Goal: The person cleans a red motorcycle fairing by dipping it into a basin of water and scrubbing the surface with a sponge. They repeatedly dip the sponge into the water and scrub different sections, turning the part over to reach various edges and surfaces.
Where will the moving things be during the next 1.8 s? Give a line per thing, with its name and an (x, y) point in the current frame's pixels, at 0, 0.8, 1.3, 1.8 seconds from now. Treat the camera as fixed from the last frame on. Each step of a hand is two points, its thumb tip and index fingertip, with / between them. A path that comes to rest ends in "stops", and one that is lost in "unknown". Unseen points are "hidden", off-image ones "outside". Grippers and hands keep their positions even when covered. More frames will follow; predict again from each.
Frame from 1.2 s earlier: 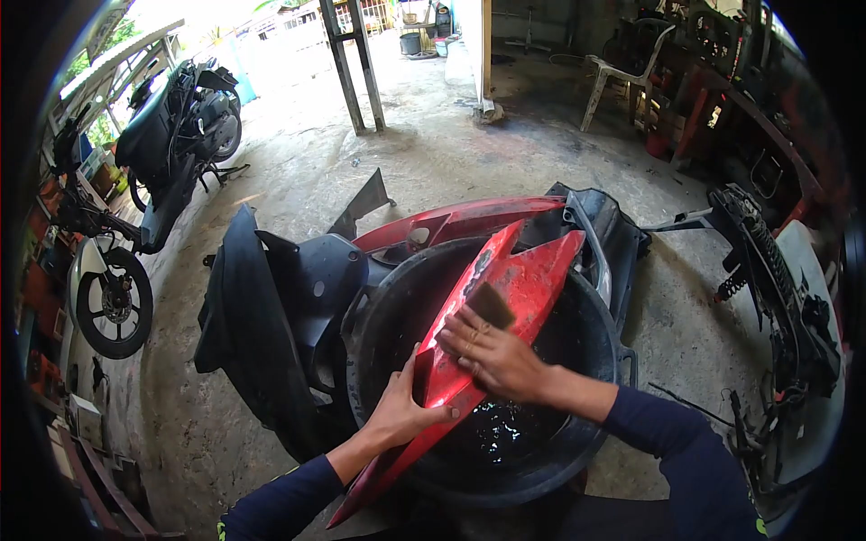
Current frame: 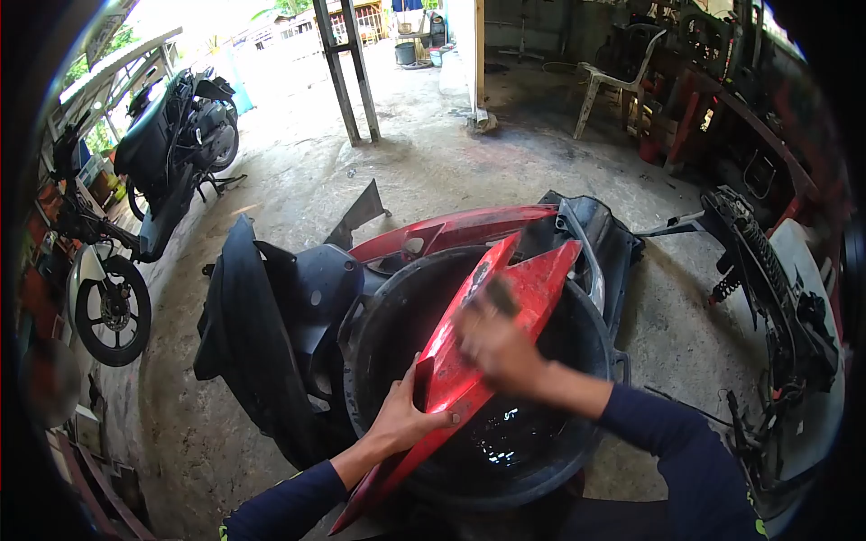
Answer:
dark rectangular sponge: (498, 298) (525, 260) (490, 302) (503, 284)
right hand: (476, 334)/(471, 321) (482, 311)/(474, 295) (465, 335)/(452, 319) (475, 326)/(465, 307)

